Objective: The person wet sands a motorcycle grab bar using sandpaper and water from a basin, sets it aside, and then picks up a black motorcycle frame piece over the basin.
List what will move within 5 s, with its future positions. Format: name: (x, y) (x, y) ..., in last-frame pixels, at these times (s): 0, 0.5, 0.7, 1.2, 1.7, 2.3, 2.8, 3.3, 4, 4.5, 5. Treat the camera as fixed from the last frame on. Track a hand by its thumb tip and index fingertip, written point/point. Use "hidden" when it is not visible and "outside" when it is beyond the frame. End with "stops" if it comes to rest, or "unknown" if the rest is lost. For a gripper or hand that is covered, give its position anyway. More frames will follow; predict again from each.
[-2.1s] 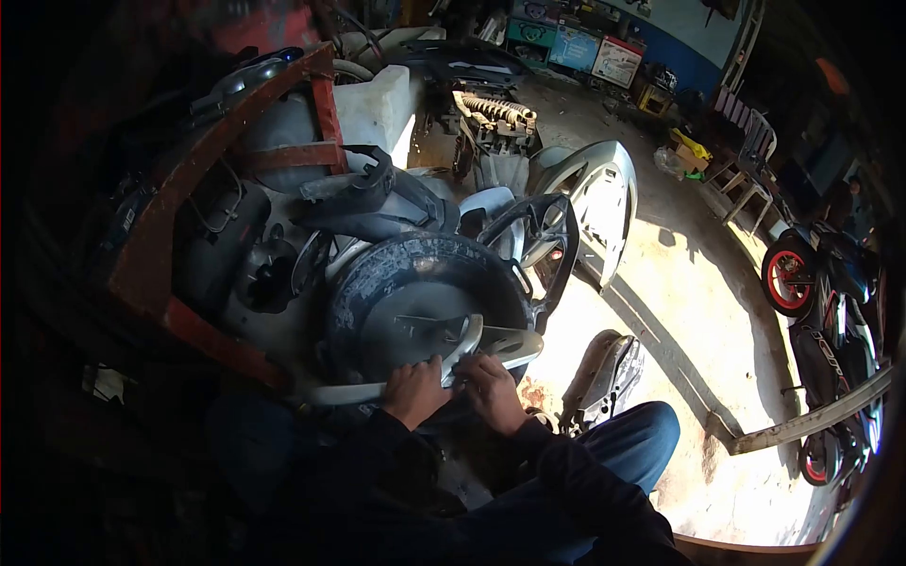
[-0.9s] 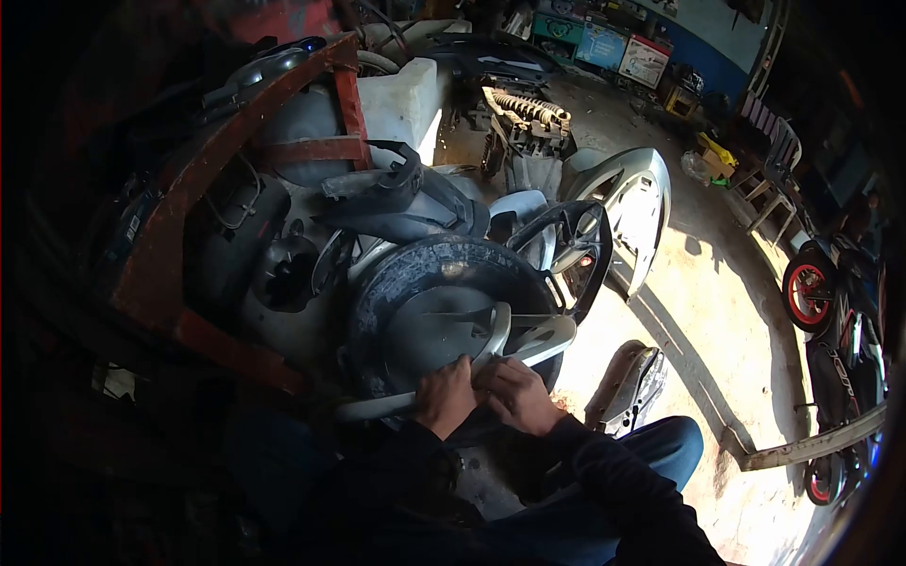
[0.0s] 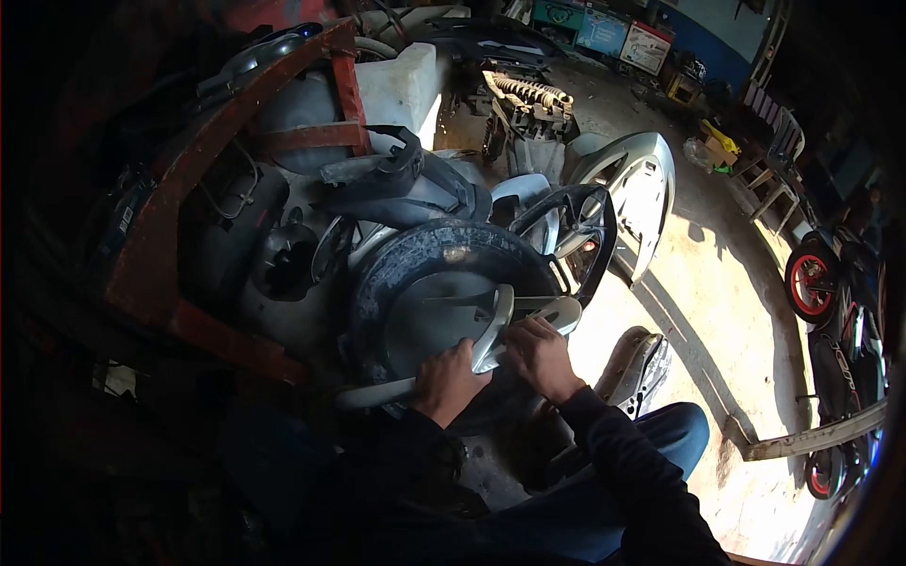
silver motorcycle grab bar: (486, 350) (487, 354) (487, 355) (484, 359) (493, 358) (489, 346) (471, 317) (459, 287) (449, 291) (449, 284) (434, 284)
piece of dark sandpaper: (510, 344) (510, 356) (518, 350) (542, 336) (559, 327) (519, 345) (516, 293) (497, 262) (475, 269) (482, 247) (460, 233)
left hand: (490, 371)/(469, 348) (485, 380)/(467, 360) (487, 377)/(468, 359) (484, 385)/(466, 359) (490, 381)/(473, 359) (486, 374)/(467, 352) (472, 357)/(447, 337) (468, 342)/(446, 336) (467, 340)/(441, 332) (457, 335)/(436, 330) (447, 332)/(425, 328)
right hand: (508, 359)/(501, 337) (507, 376)/(503, 358) (519, 362)/(515, 345) (536, 357)/(535, 336) (551, 342)/(550, 326) (520, 372)/(512, 349) (511, 327)/(508, 298) (492, 305)/(482, 272) (475, 303)/(464, 272) (473, 284)/(463, 249) (452, 265)/(441, 232)

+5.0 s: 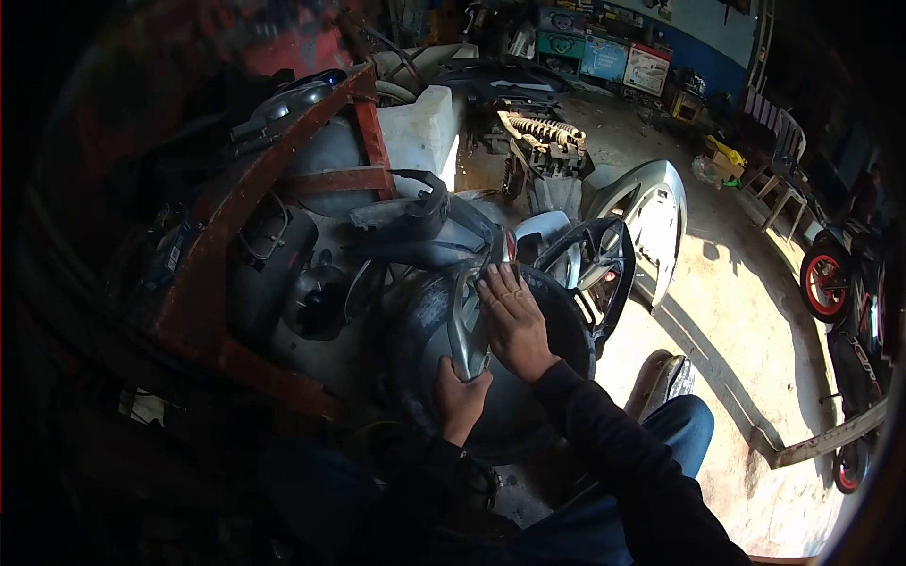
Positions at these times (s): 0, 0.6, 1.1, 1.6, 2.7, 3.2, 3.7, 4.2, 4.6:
silver motorcycle grab bar: (471, 323) (468, 321) (478, 304) (500, 285) (520, 348) (512, 335) (503, 334) stops
piece of dark sandpaper: (497, 276) (492, 258) (504, 312) (495, 361) (564, 317) (554, 295) (541, 298) (530, 301) (533, 300)
left hand: (485, 366)/(464, 364) (484, 369)/(463, 367) (499, 369)/(474, 365) (506, 363)/(496, 350) (521, 370)/(500, 333) (514, 358)/(499, 318) (509, 354)/(494, 316) stops
right hand: (491, 305)/(481, 276) (483, 290)/(478, 265) (496, 339)/(492, 313) (506, 305)/(508, 260) (563, 354)/(561, 318) (550, 337)/(542, 294) (539, 331)/(534, 295) (528, 342)/(520, 304) (527, 338)/(521, 298)

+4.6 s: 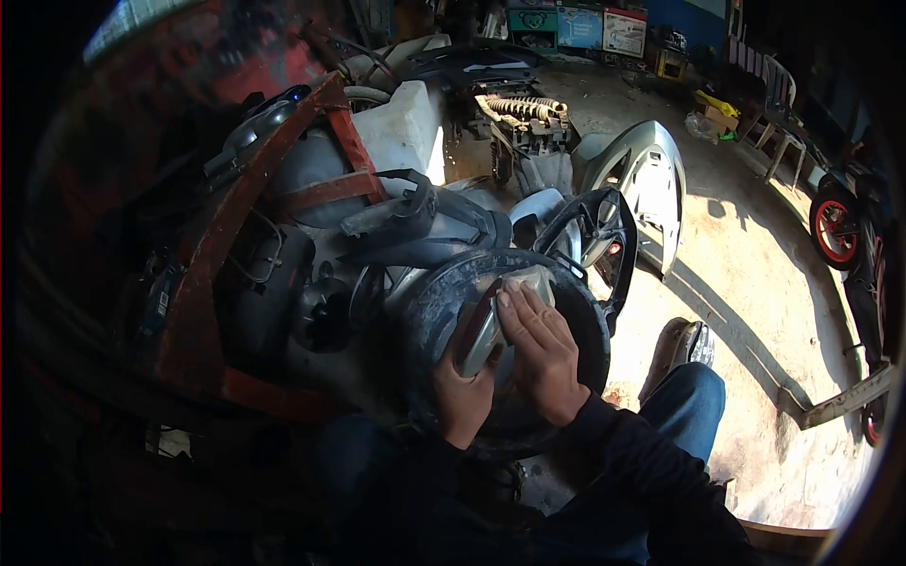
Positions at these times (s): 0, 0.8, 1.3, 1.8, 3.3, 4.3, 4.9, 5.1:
silver motorcycle grab bar: (486, 333) (482, 327) (476, 332) (471, 315) (470, 316) (467, 324) (475, 321) (471, 335)
piece of dark sandpaper: (515, 293) (511, 287) (509, 297) (525, 282) (506, 347) (496, 349) (527, 294) (495, 306)
left hand: (499, 348)/(476, 310) (480, 346)/(465, 318) (489, 349)/(467, 311) (474, 340)/(459, 314) (491, 355)/(450, 302) (481, 364)/(460, 312) (479, 350)/(464, 319) (491, 358)/(469, 310)
right hand: (515, 333)/(500, 293) (526, 328)/(500, 284) (508, 342)/(488, 296) (541, 272)/(522, 263) (512, 324)/(494, 336) (493, 360)/(495, 346) (526, 303)/(521, 279) (506, 336)/(481, 309)

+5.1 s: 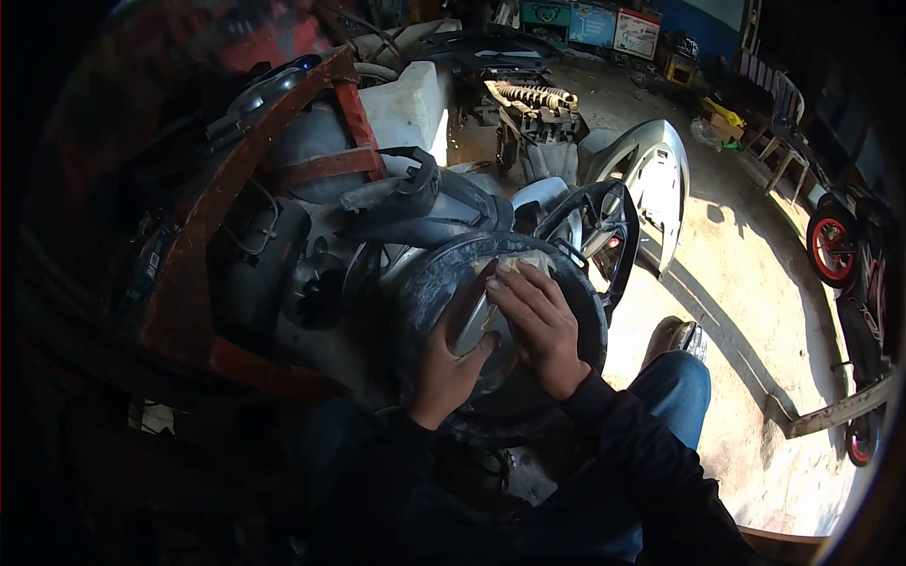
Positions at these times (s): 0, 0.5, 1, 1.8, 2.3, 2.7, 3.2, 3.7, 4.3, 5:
silver motorcycle grab bar: (478, 311) (477, 311) (472, 302) (466, 302) (471, 295) (477, 296) (475, 296) (468, 295) (462, 301) (458, 282)
piece of dark sandpaper: (507, 282) (518, 254) (513, 248) (497, 250) (502, 245) (507, 244) (506, 242) (494, 256) (491, 261) (467, 281)
left hand: (497, 337)/(477, 286) (489, 336)/(468, 287) (483, 326)/(465, 282) (479, 326)/(459, 282) (482, 321)/(460, 279) (488, 328)/(469, 281) (488, 319)/(469, 276) (481, 318)/(463, 275) (480, 317)/(460, 274) (466, 311)/(447, 271)
right hand: (515, 314)/(494, 283) (503, 301)/(493, 268) (499, 292)/(489, 258) (490, 294)/(476, 257) (495, 291)/(483, 250) (500, 287)/(483, 253) (504, 280)/(491, 246) (491, 303)/(479, 265) (486, 306)/(469, 269) (467, 324)/(446, 294)

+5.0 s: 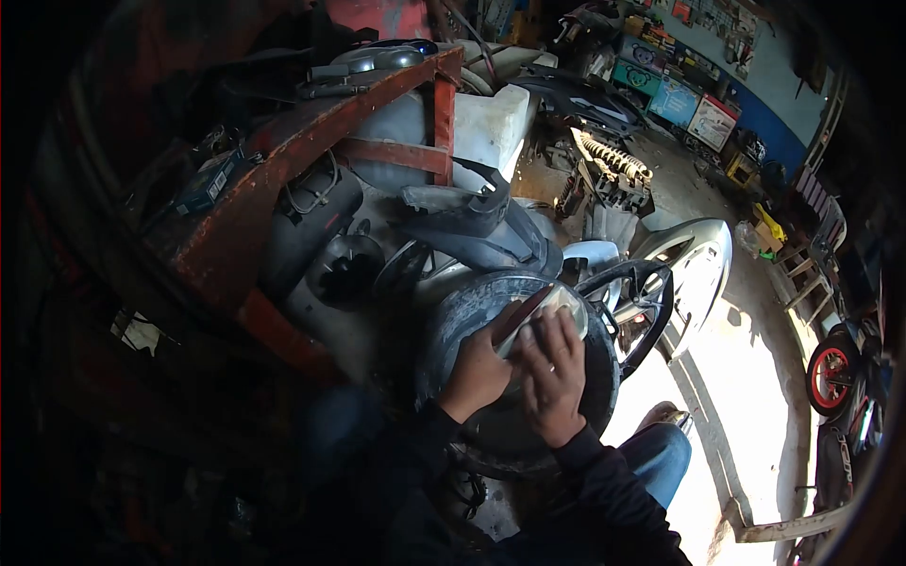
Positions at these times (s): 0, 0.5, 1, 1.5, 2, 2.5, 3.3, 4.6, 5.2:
silver motorcycle grab bar: (527, 320) (515, 338) (526, 322) (545, 303) (555, 316) (567, 326) (567, 288) (525, 340) (515, 349)
piece of dark sandpaper: (545, 324) (562, 296) (562, 289) (550, 313) (587, 274) (594, 296) hidden (560, 343) (557, 337)
left hand: (526, 348)/(520, 306) (515, 366)/(511, 315) (530, 349)/(525, 289) (546, 344)/(543, 279) (553, 352)/(536, 286) (564, 361)/(550, 303) (589, 334)/(547, 275) (519, 361)/(502, 328) (520, 367)/(505, 348)
right hand: (529, 362)/(525, 330) (537, 337)/(533, 298) (537, 337)/(535, 300) (539, 348)/(530, 314) (595, 309)/(584, 274) (591, 343)/(588, 297) (582, 321)/(591, 278) (544, 375)/(539, 343) (534, 378)/(532, 341)

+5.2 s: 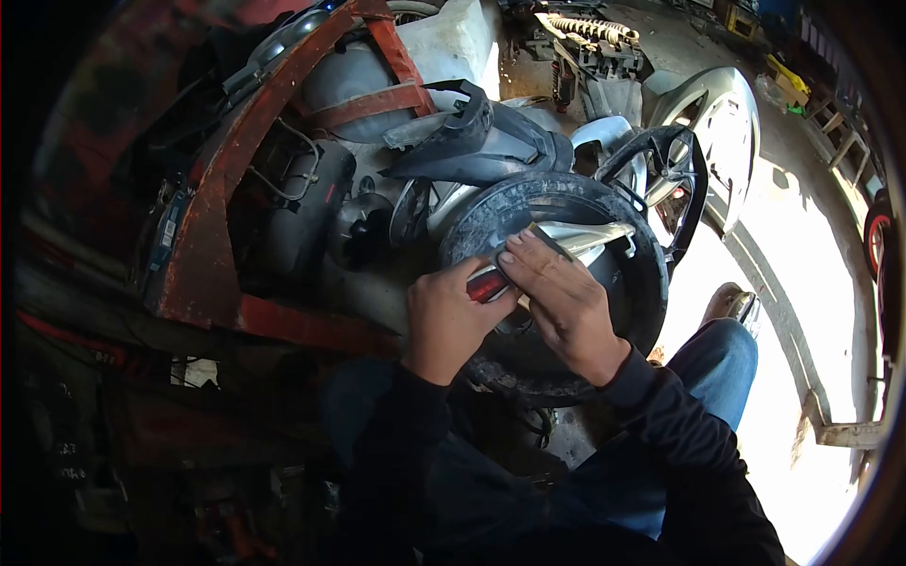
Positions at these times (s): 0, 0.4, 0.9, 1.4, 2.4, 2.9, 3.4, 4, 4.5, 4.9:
silver motorcycle grab bar: (504, 269) (513, 267) (520, 263) (525, 264) (520, 253) stops
piece of dark sandpaper: (544, 243) (561, 241) (563, 240) (564, 272) (539, 280) (535, 284) (533, 288) (545, 281) stops
left hand: (515, 288)/(492, 270) (518, 291)/(497, 267) (515, 293)/(491, 266) (525, 299)/(498, 269) (528, 296)/(505, 268) (524, 301)/(511, 268) (520, 297)/(504, 269) (518, 290)/(503, 263) stops
right hand: (531, 299)/(508, 257) (543, 298)/(522, 261) (562, 286)/(539, 250) (549, 292)/(555, 275) (562, 284)/(531, 263) (550, 292)/(524, 267) (551, 282)/(529, 265) (553, 284)/(536, 263) stops

